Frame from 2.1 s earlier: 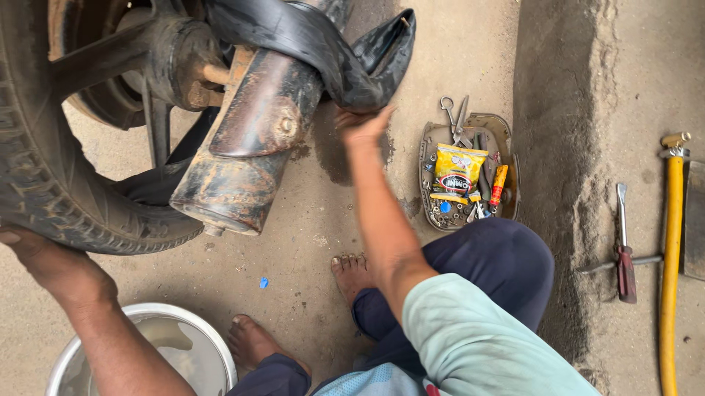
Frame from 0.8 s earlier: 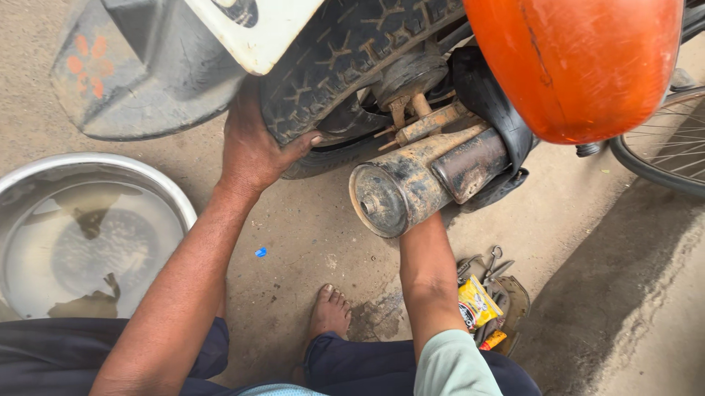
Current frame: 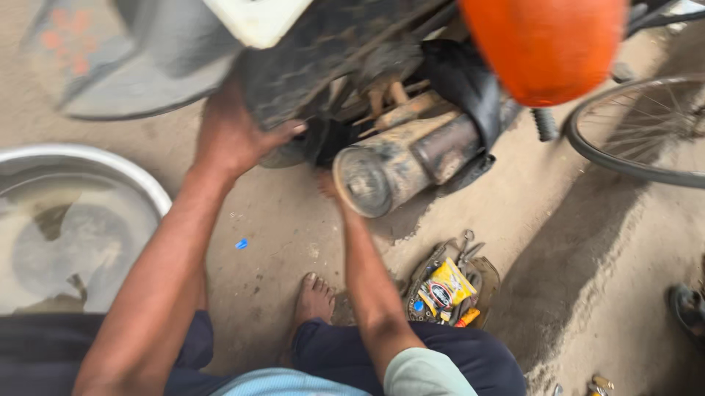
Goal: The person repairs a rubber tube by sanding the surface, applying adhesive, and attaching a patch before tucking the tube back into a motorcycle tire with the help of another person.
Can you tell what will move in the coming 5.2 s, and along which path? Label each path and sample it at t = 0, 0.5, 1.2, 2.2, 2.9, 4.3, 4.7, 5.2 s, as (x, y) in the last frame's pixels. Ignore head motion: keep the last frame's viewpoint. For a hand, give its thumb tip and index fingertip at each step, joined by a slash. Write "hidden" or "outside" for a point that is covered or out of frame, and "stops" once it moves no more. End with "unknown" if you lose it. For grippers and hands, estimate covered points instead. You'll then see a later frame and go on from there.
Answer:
black rubber inner tube: (468, 93) (468, 112) (467, 107) (468, 108) (467, 113) (470, 102) (474, 102) (477, 103)
motorcycle rear wheel with black tire: (342, 61) (357, 82) (359, 71) (352, 71) (353, 90) (349, 81) (359, 79) (370, 74)
left hand: (301, 133)/(246, 57) (288, 153)/(256, 91) (265, 142)/(244, 98) (265, 130)/(246, 98) (256, 99)/(260, 84) (231, 114)/(259, 114) (255, 128)/(250, 96) (259, 112)/(270, 103)
right hand: (332, 164)/(339, 150) (334, 136)/(334, 151) (299, 144)/(287, 144) (303, 144)/(316, 137) (342, 130)/(336, 127) (304, 136)/(302, 130) (331, 157)/(338, 112) (343, 154)/(354, 144)

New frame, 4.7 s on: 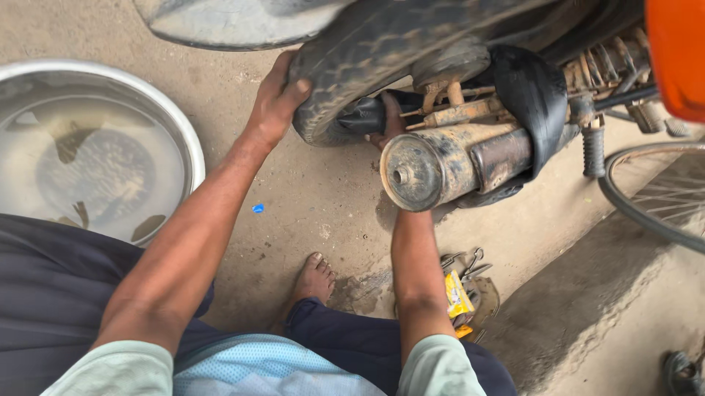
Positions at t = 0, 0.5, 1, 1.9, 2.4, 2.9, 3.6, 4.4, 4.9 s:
black rubber inner tube: (531, 99) (537, 100) (533, 91) (534, 99) (544, 88) (533, 95) (550, 102) (533, 92) (545, 95)
motorcycle rear wheel with black tire: (424, 49) (421, 44) (418, 33) (395, 42) (332, 30) (342, 52) (341, 60) (357, 45) (351, 52)
left hand: (308, 82)/(303, 51) (315, 66)/(322, 62) (301, 72)/(310, 64) (292, 82)/(307, 76) (293, 77)/(302, 71) (300, 80)/(305, 78) (286, 93)/(302, 90) (381, 99)/(340, 29) (359, 124)/(314, 46)
right hand: (367, 133)/(384, 87) (382, 131)/(394, 123) (357, 124)/(356, 107) (365, 132)/(368, 110) (355, 152)/(362, 126) (358, 142)/(373, 111) (356, 131)/(361, 130) (331, 149)/(337, 126) (339, 155)/(347, 134)

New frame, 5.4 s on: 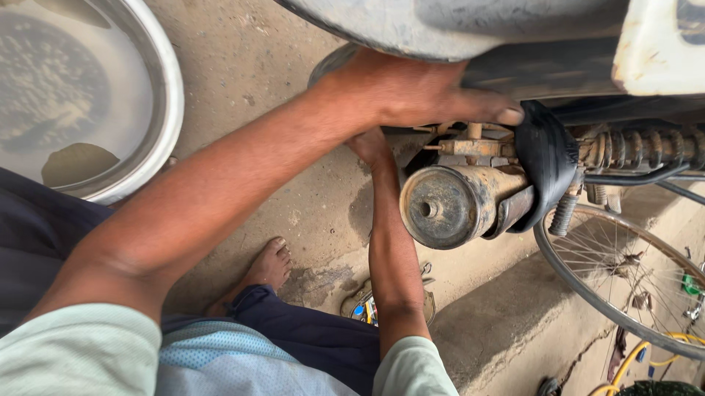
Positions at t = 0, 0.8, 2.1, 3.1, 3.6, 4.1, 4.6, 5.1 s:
black rubber inner tube: (548, 156) (544, 162) (467, 147) (387, 154) (441, 178) (439, 124) (443, 119) (492, 109)
motorcycle rear wheel with black tire: (518, 77) (500, 89) (557, 155) stops
left hand: (501, 128)/(493, 31) (383, 100)/(371, 54) (266, 101)/(269, 98) (312, 235)/(311, 219) (422, 162)/(385, 158) (428, 142)/(422, 117) (496, 174)/(525, 156) (472, 93)/(537, 92)
right hand: (332, 132)/(349, 104) (325, 143)/(333, 123) (437, 183)/(456, 178) unknown

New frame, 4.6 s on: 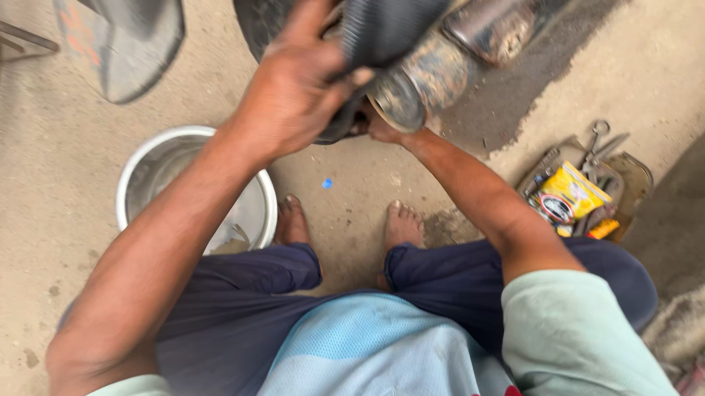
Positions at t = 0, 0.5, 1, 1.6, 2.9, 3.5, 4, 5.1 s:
black rubber inner tube: (380, 38) outside (419, 9) (407, 9) outside outside (411, 12) outside
motorcycle rear wheel with black tire: (264, 27) (264, 27) (264, 27) (323, 9) outside outside outside (334, 3)
left hand: (358, 67)/(363, 29) (341, 9)/outside (292, 152)/(305, 136) (323, 127)/(330, 93) (348, 120)/(354, 79) (363, 112)/(366, 68) (368, 117)/(365, 88) (347, 148)/(357, 106)
right hand: (357, 112)/(370, 67) (366, 82)/(385, 40) (368, 74)/(383, 39) (363, 101)/(385, 61) (379, 7)/(383, 17) (373, 47)/(371, 42) (365, 84)/(375, 65) (377, 100)/(368, 66)

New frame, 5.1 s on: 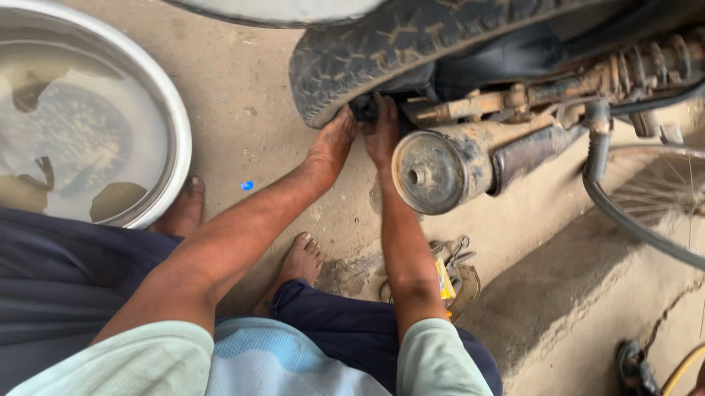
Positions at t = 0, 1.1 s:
motorcycle rear wheel with black tire: (441, 44) (450, 24)
left hand: (322, 151)/(354, 119) (346, 126)/(353, 110)
right hand: (364, 121)/(378, 89) (347, 122)/(354, 99)

